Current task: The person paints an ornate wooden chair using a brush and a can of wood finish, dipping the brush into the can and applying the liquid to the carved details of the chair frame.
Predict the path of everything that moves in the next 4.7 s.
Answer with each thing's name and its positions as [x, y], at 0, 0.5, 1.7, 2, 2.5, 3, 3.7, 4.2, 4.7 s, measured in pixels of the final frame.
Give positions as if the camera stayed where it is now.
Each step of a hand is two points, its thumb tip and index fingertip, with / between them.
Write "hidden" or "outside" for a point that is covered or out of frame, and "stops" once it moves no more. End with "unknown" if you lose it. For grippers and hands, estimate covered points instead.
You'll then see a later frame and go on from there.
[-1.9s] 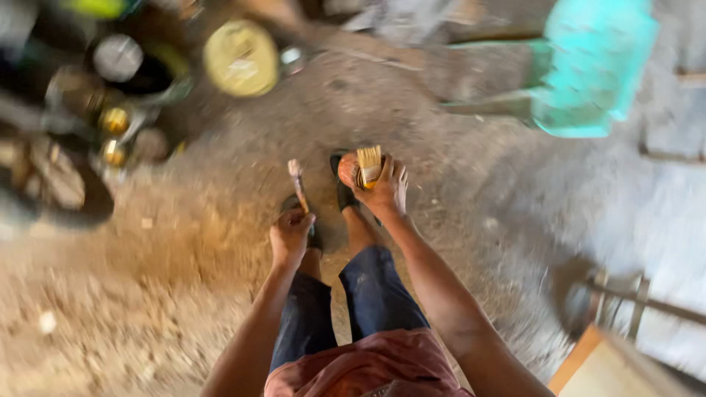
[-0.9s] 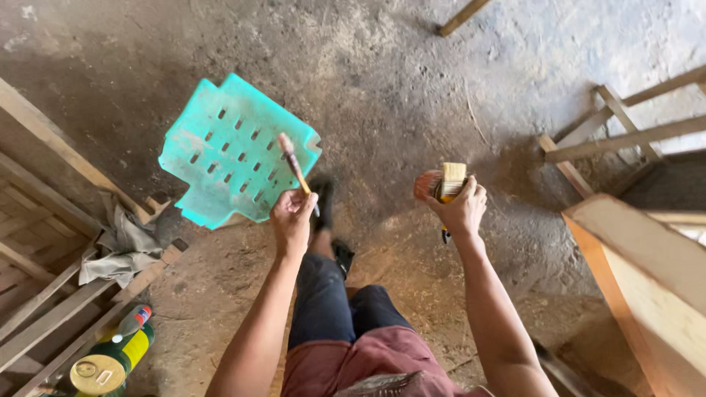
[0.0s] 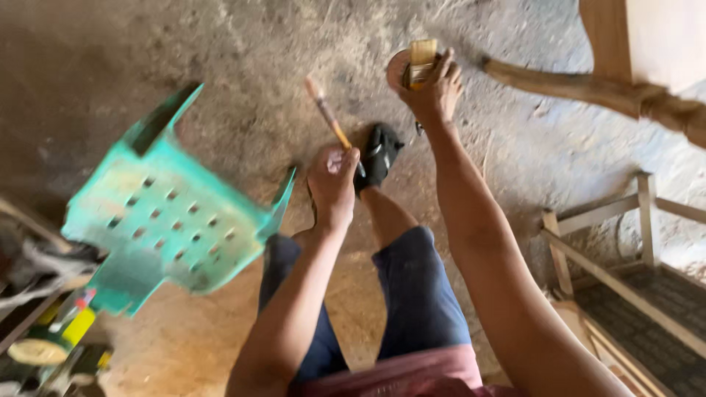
reddish can of wood finish: [408, 71] [398, 25] [385, 29] stops
round gold can lid: [419, 73] [408, 45] [405, 46] [403, 47] [402, 47] [428, 53] [435, 93] stops
wide yellow-handled paintbrush: [421, 71] [399, 28] [402, 53] [402, 58] stops
narrow paintbrush with black-tipped handle: [335, 125] [365, 99] [366, 99] [364, 96] [367, 96] [369, 99] [375, 103] [392, 91] [415, 65]
left hand: [354, 154]/[348, 156] [377, 124]/[370, 126] [382, 123]/[376, 123] [380, 119]/[375, 121] [382, 119]/[377, 121] [384, 120]/[378, 123] [388, 127]/[383, 128] [389, 118]/[389, 114] [391, 114]/[393, 109]
right hand: [397, 89]/[454, 54] [387, 72]/[445, 40] [396, 64]/[416, 19] [401, 66]/[416, 18] [398, 71]/[412, 22] [414, 69]/[426, 30] [423, 104]/[452, 79] [398, 127]/[399, 107] [423, 78]/[427, 70]

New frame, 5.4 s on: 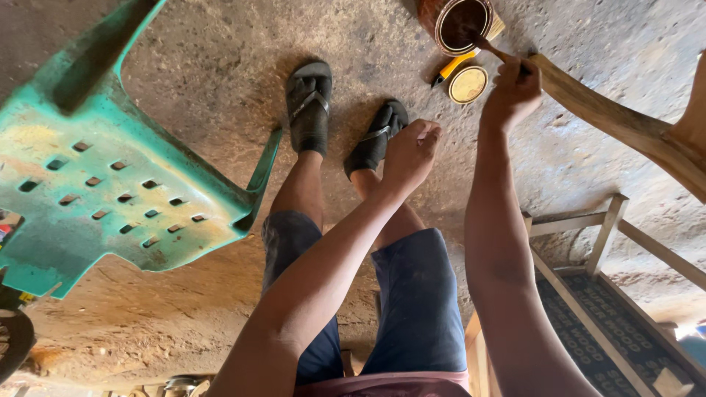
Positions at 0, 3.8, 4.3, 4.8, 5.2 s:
narrow paintbrush with black-tipped handle: [496, 52] hidden hidden hidden [498, 174]

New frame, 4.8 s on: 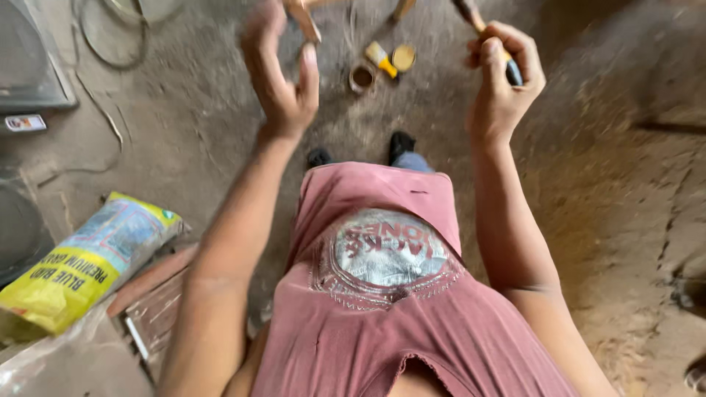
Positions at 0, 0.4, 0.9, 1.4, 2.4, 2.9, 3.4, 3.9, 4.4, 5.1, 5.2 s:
reddish can of wood finish: [362, 77] [362, 77] [364, 89] [369, 84] [343, 100] [318, 60] [276, 41] [256, 61] [249, 72] [247, 90] [243, 93]
narrow paintbrush with black-tipped handle: [483, 31] [393, 94] [376, 86] [383, 84] [402, 103] [434, 79] outside outside outside outside outside
left hand: [314, 68]/[293, 43] [348, 126]/[347, 126] [355, 96]/[351, 95] [362, 95]/[345, 87] [330, 116]/[310, 97] [298, 85]/[282, 66] [232, 76]/[245, 41] [211, 91]/[225, 64] [206, 101]/[222, 75] [210, 117]/[226, 87] [206, 121]/[222, 90]
right hand: [489, 51]/[488, 41] [394, 94]/[396, 91] [373, 86]/[377, 84] [382, 84]/[384, 82] [412, 104]/[413, 104] [454, 79]/[455, 77] [472, 4]/outside outside outside outside outside

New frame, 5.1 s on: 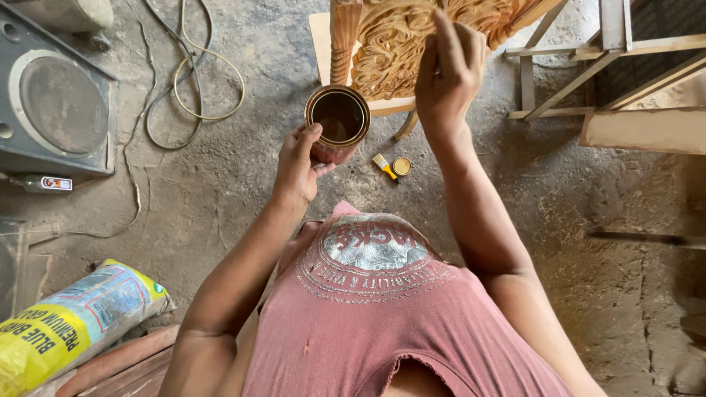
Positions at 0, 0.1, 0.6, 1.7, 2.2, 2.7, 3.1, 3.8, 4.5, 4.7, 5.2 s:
reddish can of wood finish: [336, 120] [334, 121] [329, 128] [319, 127] [323, 126] [322, 131] [314, 137] [347, 139] [350, 95] [344, 100] [342, 113]
narrow paintbrush with black-tipped handle: [440, 11] [452, 19] [449, 46] [418, 0] outside [395, 62] [399, 110] [363, 138] [446, 74] [429, 64] [420, 48]
left hand: [316, 128]/[315, 122] [313, 130]/[313, 123] [306, 138]/[305, 135] [295, 136]/[300, 132] [299, 134]/[307, 130] [296, 139]/[303, 133] [292, 146]/[292, 142] [334, 146]/[320, 134] [331, 105]/[329, 98] [324, 109]/[322, 104] [321, 121]/[321, 115]
right hand: [434, 36]/[432, 18] [446, 33]/[451, 10] [456, 58]/[454, 45] outside/[416, 14] outside outside [410, 114]/[410, 109] [362, 145]/[361, 136] [455, 88]/[457, 74] [430, 78]/[434, 62] [419, 61]/[414, 49]

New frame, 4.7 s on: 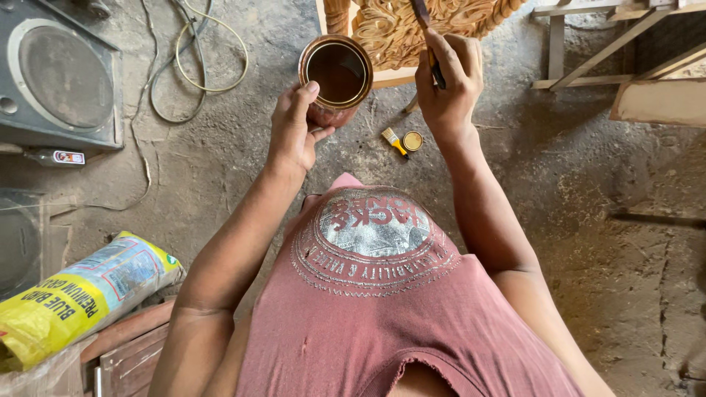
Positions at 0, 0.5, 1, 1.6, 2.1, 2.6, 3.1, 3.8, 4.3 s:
reddish can of wood finish: [334, 76] [332, 91] [333, 92] [325, 93] [327, 98] [355, 104] [365, 95] [402, 62] [400, 60]
narrow paintbrush with black-tipped handle: [427, 33] [420, 13] [407, 13] [425, 16] [422, 18] [416, 83] [420, 88] [547, 54] [510, 13]
left hand: [309, 88]/[312, 80] [308, 101]/[311, 92] [308, 101]/[310, 94] [302, 102]/[308, 95] [303, 107]/[306, 101] [336, 112]/[322, 108] [345, 106]/[335, 97] [380, 66]/[378, 64] [381, 66]/[373, 61]
right hand: [428, 50]/[432, 31] [418, 29]/[412, 15] [413, 33]/[407, 13] [428, 36]/[428, 19] [436, 24]/[428, 9] [423, 71]/[424, 66] [424, 84]/[426, 81] [551, 65]/[552, 57] [510, 19]/[515, 0]

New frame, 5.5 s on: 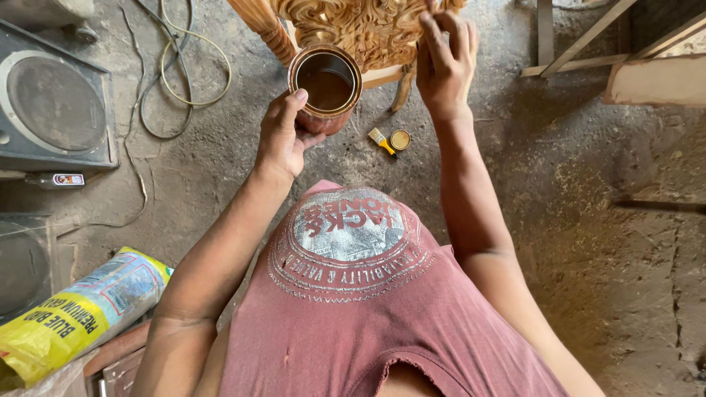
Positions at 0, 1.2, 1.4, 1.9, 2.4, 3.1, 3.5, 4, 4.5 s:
reddish can of wood finish: [324, 85] [306, 101] [303, 102] [301, 109] [294, 113] [308, 117] [317, 110] [371, 80] [372, 83]
narrow paintbrush with black-tipped handle: [432, 11] [426, 43] [417, 24] [400, 33] [422, 35] [311, 132] [381, 109] [494, 48] [460, 23]
left hand: [298, 94]/[302, 85] [280, 113]/[285, 106] [279, 114]/[283, 105] [275, 120]/[280, 111] [270, 124]/[276, 116] [288, 130]/[278, 121] [295, 119]/[293, 113] [351, 91]/[351, 93] [358, 97]/[351, 99]
right hand: [429, 31]/[429, 11] [426, 37]/[420, 25] [415, 40]/[412, 25] [399, 43]/[398, 29] [440, 48]/[430, 34] [307, 127]/[307, 124] [393, 104]/[395, 105] [499, 58]/[503, 45] [464, 37]/[467, 18]

